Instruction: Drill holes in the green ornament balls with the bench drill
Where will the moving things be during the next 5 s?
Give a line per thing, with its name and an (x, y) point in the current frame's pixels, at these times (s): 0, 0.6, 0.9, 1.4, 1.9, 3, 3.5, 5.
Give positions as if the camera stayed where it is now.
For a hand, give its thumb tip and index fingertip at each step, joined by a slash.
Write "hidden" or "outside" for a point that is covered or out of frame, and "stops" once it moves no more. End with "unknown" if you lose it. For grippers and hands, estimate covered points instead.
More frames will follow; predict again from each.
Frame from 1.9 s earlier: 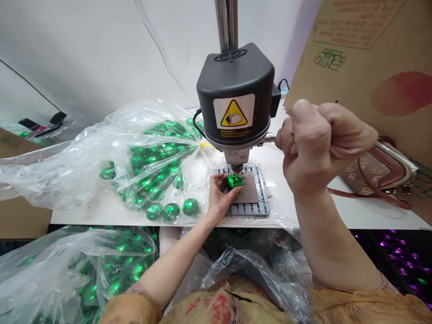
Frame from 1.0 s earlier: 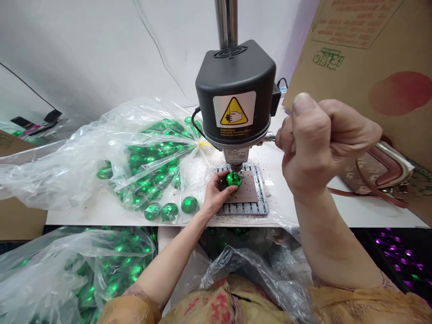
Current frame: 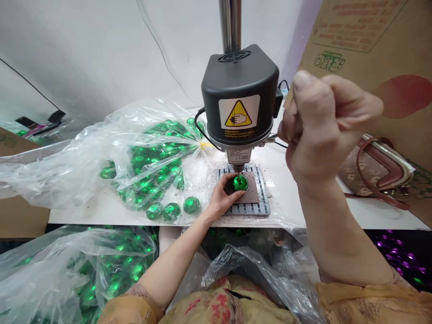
drill press feed lever: (274, 137) (273, 143) (274, 145) (274, 150) (270, 138) (269, 140) (272, 138) (272, 141)
green ornament ball: (240, 184) (240, 184) (240, 184) (240, 184) (236, 216) hidden hidden hidden
green ornament ball: (192, 205) (192, 205) (192, 205) (192, 205) (192, 205) (194, 191) (213, 183) (240, 184)
left hand: (245, 191)/(237, 175) (245, 191)/(237, 176) (245, 192)/(237, 176) (244, 192)/(236, 176) (248, 222)/(239, 206) (201, 197)/(204, 189) (213, 183)/(213, 171) (246, 191)/(237, 175)
right hand: (298, 78)/(303, 130) (290, 142)/(305, 174) (287, 159)/(306, 182) (277, 173)/(300, 192) (297, 84)/(302, 130) (303, 84)/(303, 133) (303, 89)/(304, 138) (301, 113)/(311, 158)

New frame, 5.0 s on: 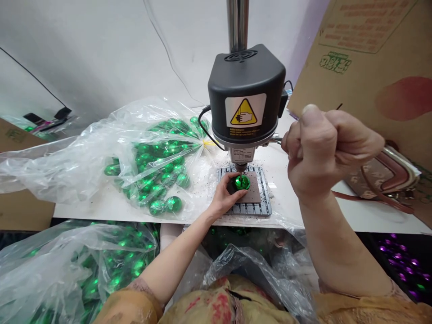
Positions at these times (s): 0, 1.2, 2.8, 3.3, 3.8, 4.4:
green ornament ball: (242, 184) (241, 182) (241, 183) (244, 238) hidden hidden
green ornament ball: (173, 205) (173, 205) (173, 205) (173, 205) (173, 192) (172, 176)
left hand: (248, 190)/(239, 174) (247, 190)/(239, 175) (247, 190)/(239, 176) (251, 258)/(256, 240) (184, 185)/(188, 178) (189, 179)/(188, 169)
right hand: (306, 112)/(315, 158) (302, 113)/(303, 157) (289, 140)/(310, 172) (302, 72)/(302, 117) (303, 73)/(303, 119) (303, 74)/(302, 124)

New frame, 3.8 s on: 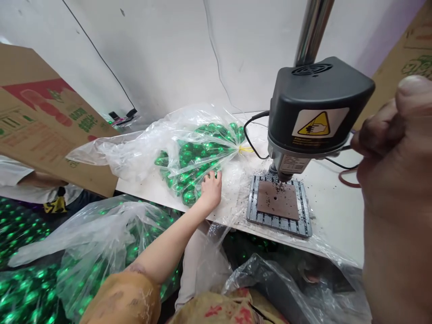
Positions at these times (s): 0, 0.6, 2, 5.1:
green ornament ball: (214, 186) (218, 172) (278, 188) hidden
left hand: (217, 183)/(221, 177) (225, 177)/(225, 169) (279, 198)/(272, 182) (221, 167)/(221, 162)
right hand: (404, 84)/(391, 132) (403, 85)/(389, 137) (415, 84)/(402, 139) outside/(408, 169)

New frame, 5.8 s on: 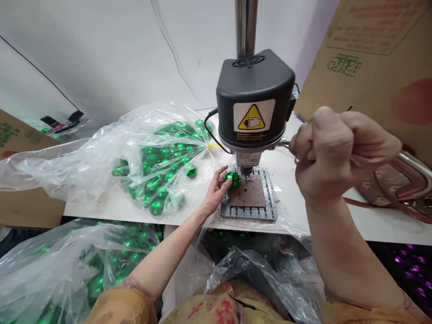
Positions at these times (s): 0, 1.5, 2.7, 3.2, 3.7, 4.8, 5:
green ornament ball: (232, 180) (247, 185) (244, 187) (243, 241) hidden hidden hidden
green ornament ball: (191, 171) (191, 171) (191, 171) (191, 171) (197, 169) (247, 185) (249, 186)
left hand: (232, 178)/(230, 170) (253, 194)/(244, 179) (249, 193)/(241, 180) (234, 220)/(238, 213) (205, 172)/(202, 165) (250, 192)/(243, 177) (252, 193)/(246, 178)
right hand: (314, 114)/(328, 161) (319, 117)/(327, 162) (314, 84)/(321, 140) (319, 89)/(318, 138) (317, 91)/(318, 138) (318, 94)/(327, 144) (321, 96)/(328, 144)

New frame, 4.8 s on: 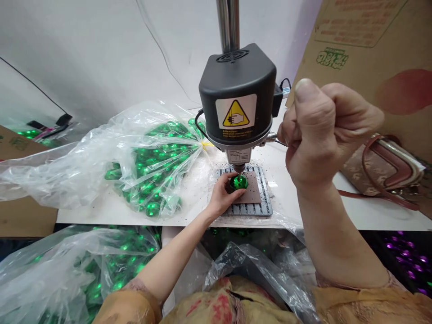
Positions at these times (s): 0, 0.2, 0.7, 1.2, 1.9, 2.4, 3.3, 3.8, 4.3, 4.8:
green ornament ball: (239, 183) (241, 184) (240, 182) (240, 182) (240, 185) (239, 255) hidden hidden hidden hidden
green ornament ball: hidden hidden hidden hidden hidden hidden (175, 163) (215, 176) (227, 177) (236, 180)
left hand: (245, 189)/(237, 174) (247, 190)/(240, 175) (248, 191)/(240, 176) (247, 191)/(240, 177) (247, 189)/(238, 177) (248, 268)/(251, 250) (186, 171)/(184, 164) (221, 176)/(215, 168) (231, 178)/(227, 166) (243, 187)/(236, 172)
right hand: (298, 88)/(311, 139) (301, 90)/(312, 139) (296, 145)/(310, 176) (287, 161)/(306, 184) (292, 134)/(302, 169) (295, 99)/(303, 149) (298, 103)/(306, 151) (298, 102)/(310, 148) (299, 93)/(306, 144) (305, 95)/(306, 142)

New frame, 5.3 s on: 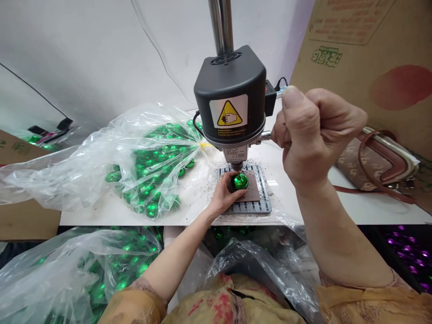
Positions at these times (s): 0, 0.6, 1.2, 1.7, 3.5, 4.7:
right hand: (288, 93)/(299, 139) (285, 138)/(298, 170) (278, 159)/(299, 180) (281, 132)/(294, 165) (283, 88)/(294, 136) (287, 90)/(300, 136)

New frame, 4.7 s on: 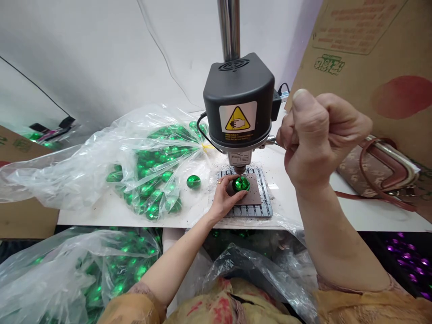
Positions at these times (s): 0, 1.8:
right hand: (296, 98)/(306, 142) (290, 134)/(298, 167)

